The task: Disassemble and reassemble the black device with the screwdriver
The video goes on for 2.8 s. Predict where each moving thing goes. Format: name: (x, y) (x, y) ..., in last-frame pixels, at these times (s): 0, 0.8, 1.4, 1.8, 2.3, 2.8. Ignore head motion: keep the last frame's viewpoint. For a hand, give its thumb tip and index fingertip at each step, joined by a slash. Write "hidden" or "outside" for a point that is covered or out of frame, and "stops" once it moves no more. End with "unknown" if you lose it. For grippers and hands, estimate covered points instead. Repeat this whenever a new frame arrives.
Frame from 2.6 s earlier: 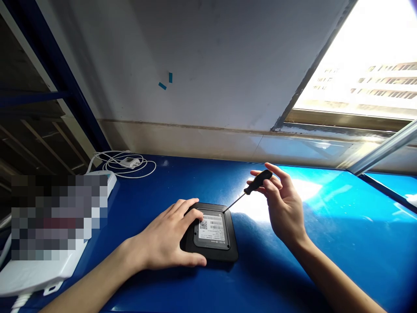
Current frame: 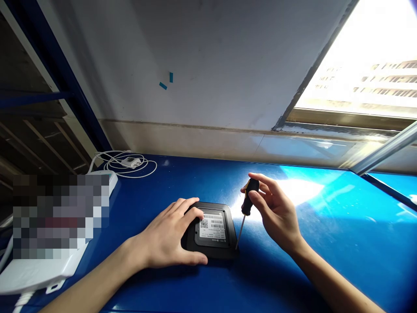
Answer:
right hand: (251, 191)/(250, 176) (254, 190)/(254, 175) (258, 191)/(254, 176) (261, 192)/(256, 183) (260, 193)/(257, 181) (263, 190)/(257, 181)

